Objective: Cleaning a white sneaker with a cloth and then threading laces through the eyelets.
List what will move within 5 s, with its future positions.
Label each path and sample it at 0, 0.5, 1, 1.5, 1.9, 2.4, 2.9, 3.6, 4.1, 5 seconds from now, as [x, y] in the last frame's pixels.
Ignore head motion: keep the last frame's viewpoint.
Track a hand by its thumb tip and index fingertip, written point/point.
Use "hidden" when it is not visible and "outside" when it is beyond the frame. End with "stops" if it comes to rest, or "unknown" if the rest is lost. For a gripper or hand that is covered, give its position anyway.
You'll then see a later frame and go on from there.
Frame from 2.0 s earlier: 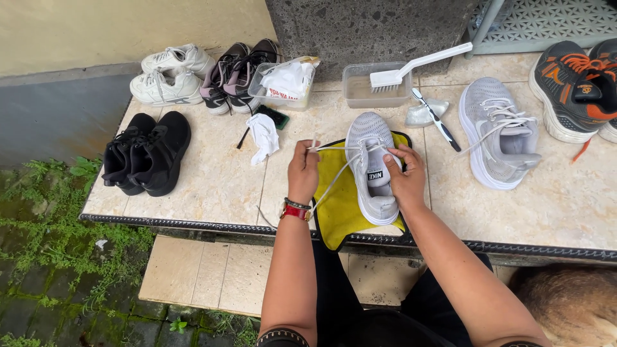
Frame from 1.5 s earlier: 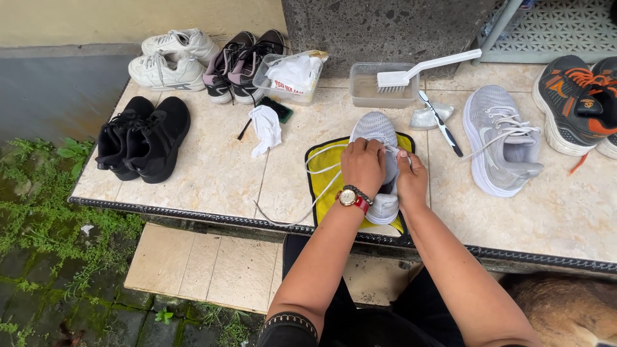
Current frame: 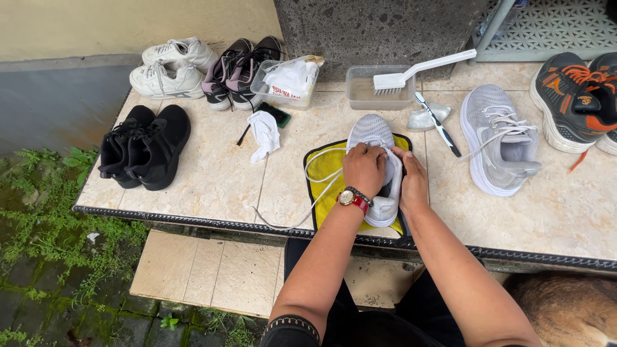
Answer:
white shoelace: [330, 172] [390, 151] [377, 150] [385, 150] [383, 149] [383, 150] [386, 151] [384, 153] [384, 153] [392, 146]
left hand: [382, 154]/[381, 154] [379, 162]/[369, 146] [375, 161]/[361, 140] [372, 162]/[358, 139] [367, 161]/[356, 139] [367, 161]/[359, 142] [376, 185]/[374, 169] [372, 169]/[373, 161] [371, 163]/[370, 145] [376, 172]/[375, 151]
right hand: [407, 151]/[394, 146] [483, 137]/[483, 134] [395, 152]/[395, 151] [437, 140]/[441, 139] [421, 150]/[417, 148] [416, 150]/[411, 154] [389, 174]/[398, 152] [392, 171]/[389, 147] [386, 166]/[395, 151] [426, 149]/[414, 129]

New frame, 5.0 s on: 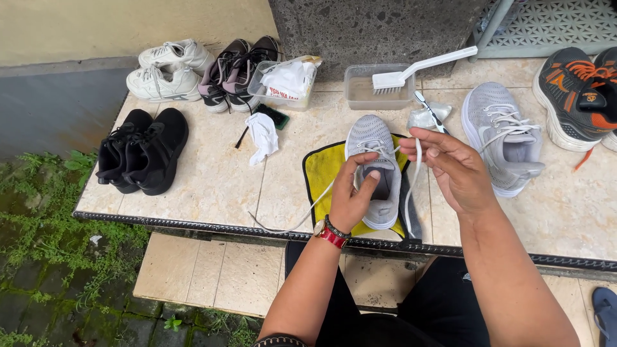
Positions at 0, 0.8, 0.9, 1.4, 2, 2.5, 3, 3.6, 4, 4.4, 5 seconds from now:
white shoelace: [390, 150] [376, 146] [373, 145] [379, 145] [380, 156] [376, 156] [352, 160] [359, 156] [352, 163] [352, 160] [362, 156]
left hand: [374, 175]/[374, 154] [347, 153]/[355, 146] [348, 145]/[354, 138] [362, 168]/[356, 153] [354, 170]/[356, 160] [351, 162]/[356, 157] [279, 171]/[282, 170] [342, 165]/[344, 163] [316, 195]/[324, 192] [291, 166]/[287, 158] [370, 166]/[348, 153]
right hand: [425, 152]/[413, 131] [401, 135]/[419, 102] [387, 149]/[397, 130] [378, 149]/[384, 143] [377, 165]/[373, 161] [370, 163]/[367, 156] [385, 187]/[384, 163] [389, 184]/[405, 165] [388, 186]/[403, 166] [388, 185]/[398, 160] [385, 158]/[389, 149]

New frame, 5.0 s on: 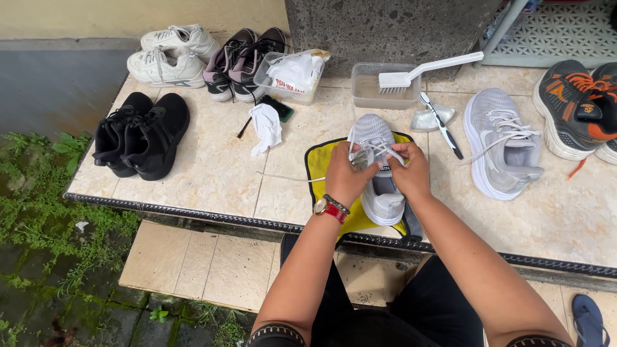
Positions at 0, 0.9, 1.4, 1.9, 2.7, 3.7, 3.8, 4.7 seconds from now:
light grey Nike sneaker: [378, 168] [385, 171] [394, 174] [390, 170] [397, 171] [394, 168] [392, 168] [388, 166]
white shoelace: [369, 152] [390, 152] [392, 141] [379, 145] [380, 145] [383, 152] stops
left hand: [376, 163]/[354, 149] [391, 131]/[387, 130] [395, 142]/[395, 137] [386, 156]/[387, 156] [390, 155]/[390, 158] [366, 172]/[347, 151] [375, 177]/[345, 154] [343, 162]/[343, 168]
right hand: [389, 157]/[393, 148] [394, 154]/[395, 150] [395, 156]/[398, 153] [403, 158]/[402, 157] [404, 155]/[401, 150] [439, 148]/[436, 150] [407, 160]/[409, 157] [421, 159]/[417, 162]

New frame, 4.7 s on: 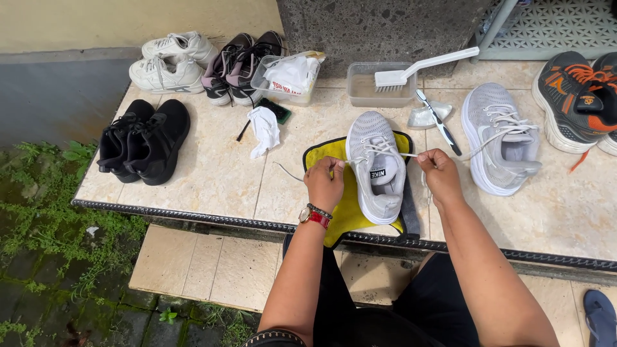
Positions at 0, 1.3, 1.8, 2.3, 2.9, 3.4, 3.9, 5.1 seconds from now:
white shoelace: [378, 150] [377, 147] [381, 158] [379, 152] [375, 152] [375, 151] [357, 162] [359, 159]
left hand: [341, 161]/[341, 167] [356, 156]/[362, 145] [374, 162]/[378, 138] [369, 166]/[363, 164] [358, 166]/[360, 165] [359, 163]/[361, 161] [279, 167]/[283, 167] [317, 172]/[319, 168]
right hand: [419, 155]/[414, 158] [405, 153]/[402, 127] [378, 160]/[372, 156] [384, 157]/[391, 153] [374, 161]/[378, 156] [371, 164]/[374, 158] [396, 174]/[407, 154] [404, 157]/[399, 156]

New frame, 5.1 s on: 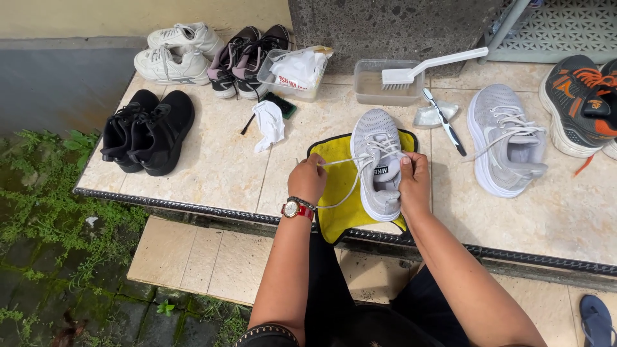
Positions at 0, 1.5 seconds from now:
white shoelace: [362, 157] [385, 146]
left hand: [320, 169]/[323, 165] [389, 165]/[389, 162]

